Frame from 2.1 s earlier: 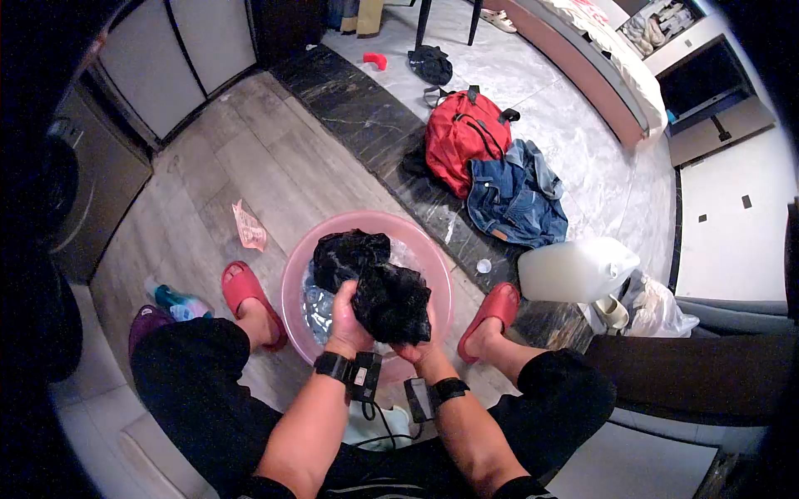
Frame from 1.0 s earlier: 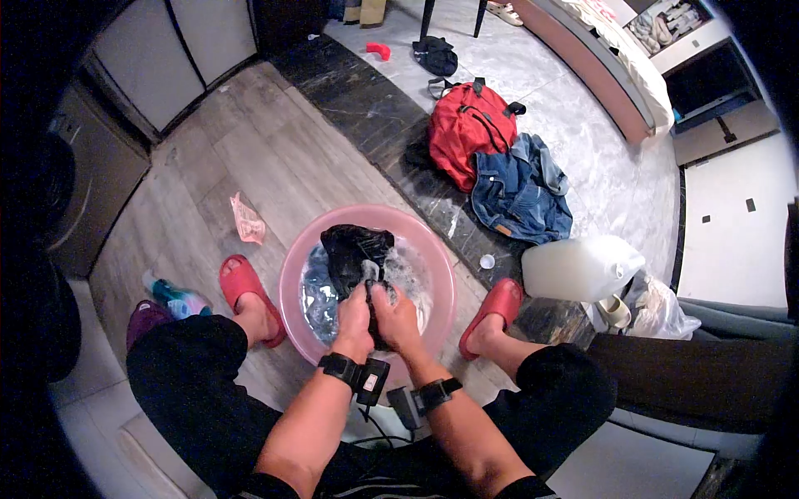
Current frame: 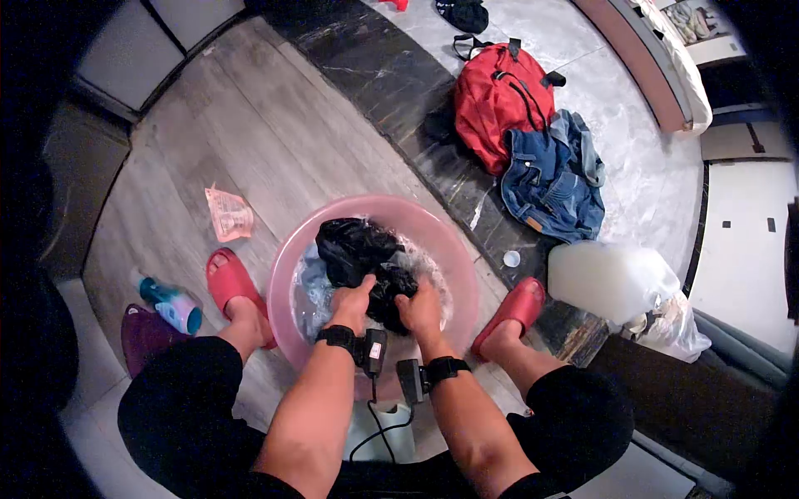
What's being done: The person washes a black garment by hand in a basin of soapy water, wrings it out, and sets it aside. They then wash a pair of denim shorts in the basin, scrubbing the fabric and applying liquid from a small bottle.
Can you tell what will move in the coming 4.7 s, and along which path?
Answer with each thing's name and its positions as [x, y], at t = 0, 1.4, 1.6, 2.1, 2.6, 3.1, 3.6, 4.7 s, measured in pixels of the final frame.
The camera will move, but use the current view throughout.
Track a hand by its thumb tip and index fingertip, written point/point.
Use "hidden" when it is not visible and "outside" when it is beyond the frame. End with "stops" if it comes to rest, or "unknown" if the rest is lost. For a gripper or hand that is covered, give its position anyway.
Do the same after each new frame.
wet black garment: [370, 268] [406, 346] [421, 369] [420, 346] [404, 342] [416, 337] [425, 343] [400, 388]
left hand: [372, 276]/[362, 290] [338, 287]/[385, 276] [358, 292]/[398, 285] [400, 371]/[398, 346] [394, 354]/[394, 332] [429, 370]/[422, 344] [383, 336]/[382, 322] [405, 395]/[409, 340]
right hand: [400, 299]/[417, 280] [445, 374]/[432, 345] [466, 396]/[453, 371] [453, 357]/[455, 323] [437, 337]/[447, 305] [468, 322]/[400, 329] [459, 333]/[431, 322] [398, 411]/[372, 406]

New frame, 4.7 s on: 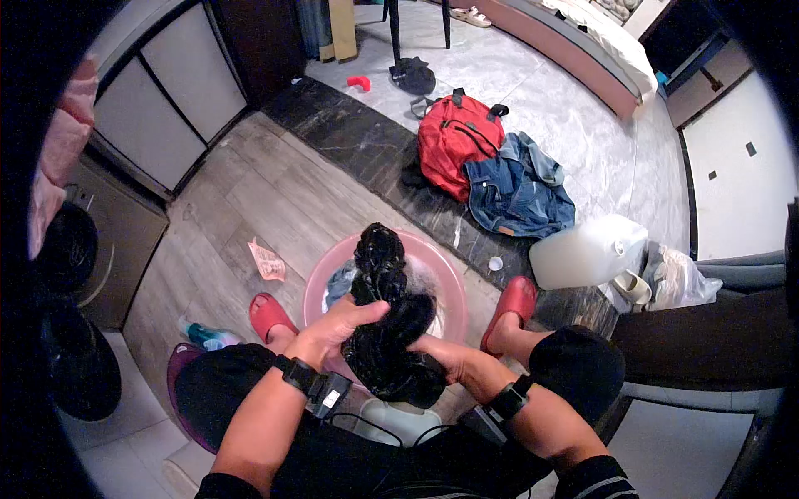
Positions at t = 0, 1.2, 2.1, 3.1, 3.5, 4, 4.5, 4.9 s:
wet black garment: [391, 324] [386, 313] [395, 300] [387, 305] [368, 309] [394, 311] [394, 312] [403, 329]
left hand: [384, 305]/[394, 294] [370, 292]/[349, 290] [393, 300]/[386, 290] [343, 284]/[360, 288] [337, 307]/[362, 295] [334, 303]/[373, 280] [376, 285]/[380, 268] [401, 312]/[391, 295]
right hand: [393, 345]/[378, 355] [389, 326]/[398, 295] [403, 307]/[418, 306] [402, 293]/[389, 306] [404, 298]/[367, 301] [434, 307]/[401, 305] [431, 309]/[393, 325] [392, 361]/[389, 350]

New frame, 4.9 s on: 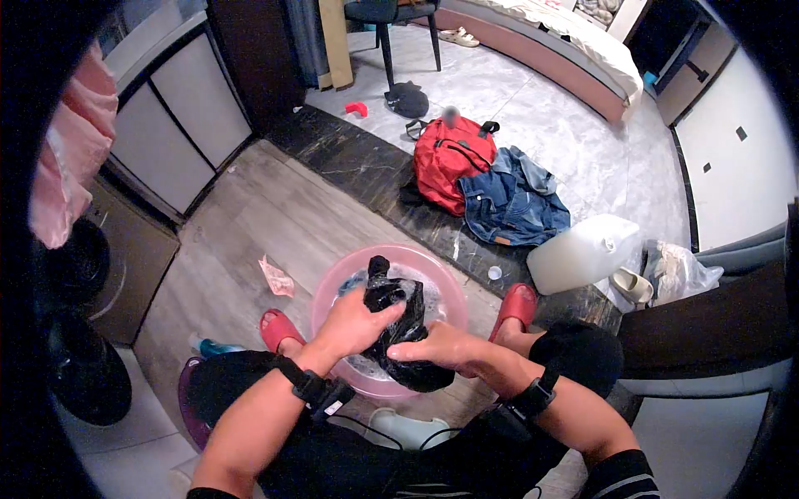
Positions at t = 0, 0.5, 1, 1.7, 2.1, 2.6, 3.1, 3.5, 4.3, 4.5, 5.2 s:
wet black garment: [402, 324] [391, 315] [382, 317] [396, 265] [403, 270] [386, 269] [391, 308] [390, 329] [388, 291] [393, 293] [402, 303]
left hand: [399, 309]/[390, 296] [390, 309]/[373, 306] [380, 316]/[365, 319] [340, 251]/[353, 212] [360, 262]/[380, 232] [355, 252]/[383, 241] [391, 291]/[385, 293] [391, 319]/[378, 316] [399, 305]/[376, 283] [400, 299]/[386, 290] [397, 296]/[387, 291]
right hand: [391, 351]/[390, 345] [390, 351]/[405, 333] [386, 358]/[406, 317] [435, 284]/[404, 294] [470, 267]/[397, 278] [404, 283]/[385, 292] [378, 343]/[396, 314] [387, 363]/[406, 334] [395, 313]/[410, 290] [397, 305]/[414, 305] [400, 305]/[417, 302]

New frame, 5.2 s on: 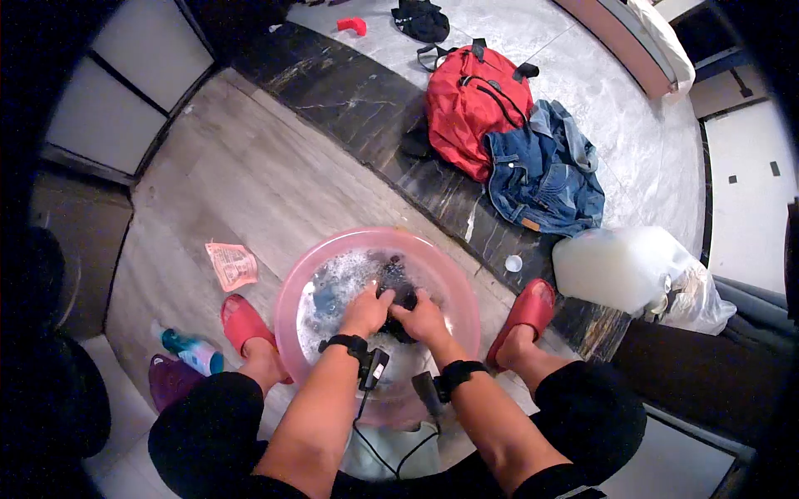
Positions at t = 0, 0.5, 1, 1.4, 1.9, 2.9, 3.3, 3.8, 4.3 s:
wet black garment: [396, 302] [384, 340] [360, 433] [351, 380] [336, 369] [375, 405] [374, 415] [383, 367] [355, 412]
left hand: [390, 296]/[376, 282] [374, 323]/[372, 310] [349, 422]/[386, 392] [361, 364]/[371, 349] [331, 408]/[274, 328] [353, 362]/[386, 358] [360, 366]/[392, 363] [290, 375]/[365, 338] [381, 424]/[387, 365]
right hand: [393, 307]/[414, 298] [392, 365]/[398, 324] [398, 465]/[395, 425] [389, 434]/[383, 396] [491, 345]/[405, 339] [402, 394]/[406, 372] [393, 415]/[402, 387] [517, 300]/[444, 298] [513, 338]/[412, 339]

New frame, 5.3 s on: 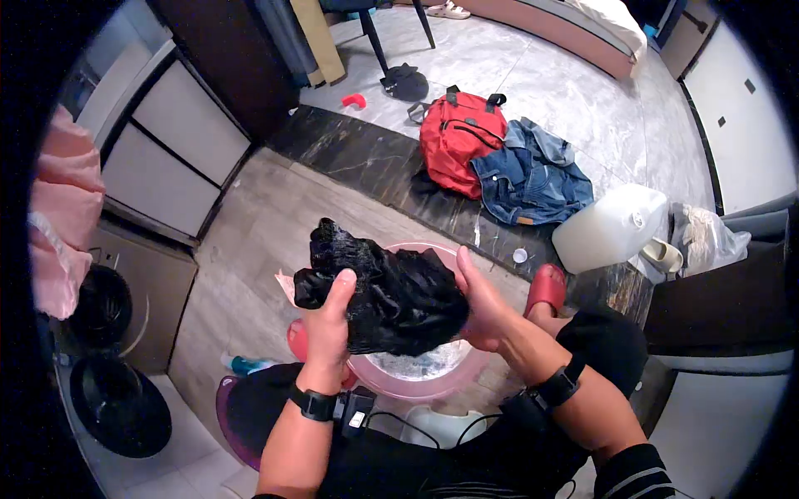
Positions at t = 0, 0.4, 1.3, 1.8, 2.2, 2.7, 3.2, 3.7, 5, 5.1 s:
wet black garment: [385, 294] [408, 301] [407, 339] [405, 321] [411, 328] [405, 303] [419, 317] [406, 341] [414, 296] [408, 295]
left hand: [351, 276]/[354, 260] [408, 305]/[367, 264] [382, 303]/[423, 308] [354, 282]/[410, 278] [361, 302]/[435, 301] [399, 320]/[378, 272] [384, 299]/[402, 290] [411, 308]/[431, 315] [374, 272]/[389, 261] [364, 269]/[373, 259]
right hand: [462, 247]/[411, 277] [440, 257]/[427, 263] [399, 302]/[403, 285] [415, 288]/[422, 278] [427, 294]/[432, 286] [444, 254]/[415, 276] [430, 285]/[444, 285] [405, 306]/[418, 304] [432, 248]/[441, 239] [428, 252]/[433, 245]

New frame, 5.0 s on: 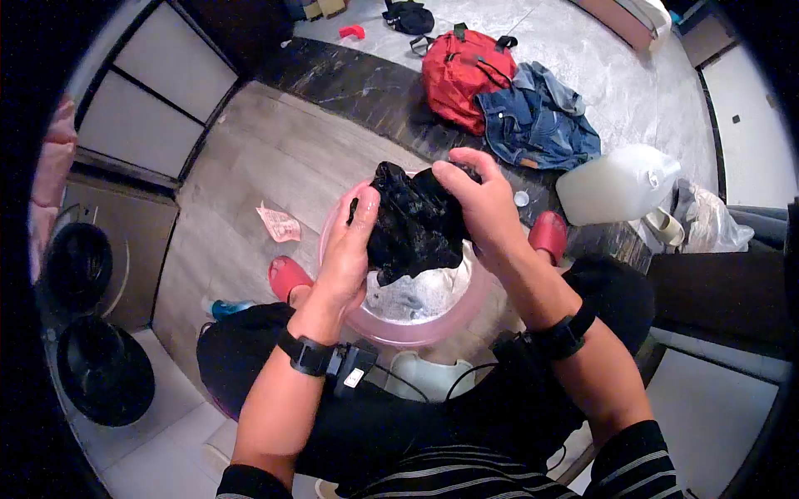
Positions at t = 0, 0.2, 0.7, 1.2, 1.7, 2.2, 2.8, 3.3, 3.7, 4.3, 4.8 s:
wet black garment: [413, 222] [405, 220] [403, 227] [413, 271] [408, 288] [414, 281] [435, 236] [230, 131] [44, 308] [214, 386] [86, 309]
left hand: [367, 189]/[385, 181] [355, 186]/[366, 179] [423, 240]/[378, 186] [387, 214]/[414, 215] [384, 214]/[422, 222] [386, 206]/[428, 218] [408, 204]/[436, 199] [131, 154]/[212, 87] unknown
right hand: [439, 164]/[447, 159] [435, 168]/[436, 167] [408, 206]/[428, 202] [404, 213]/[419, 215] [393, 227]/[409, 220] [398, 221]/[419, 216] [442, 154]/[453, 163] [527, 92]/[484, 100] [487, 120]/[465, 131] [457, 144]/[450, 159] [470, 167]/[468, 180]

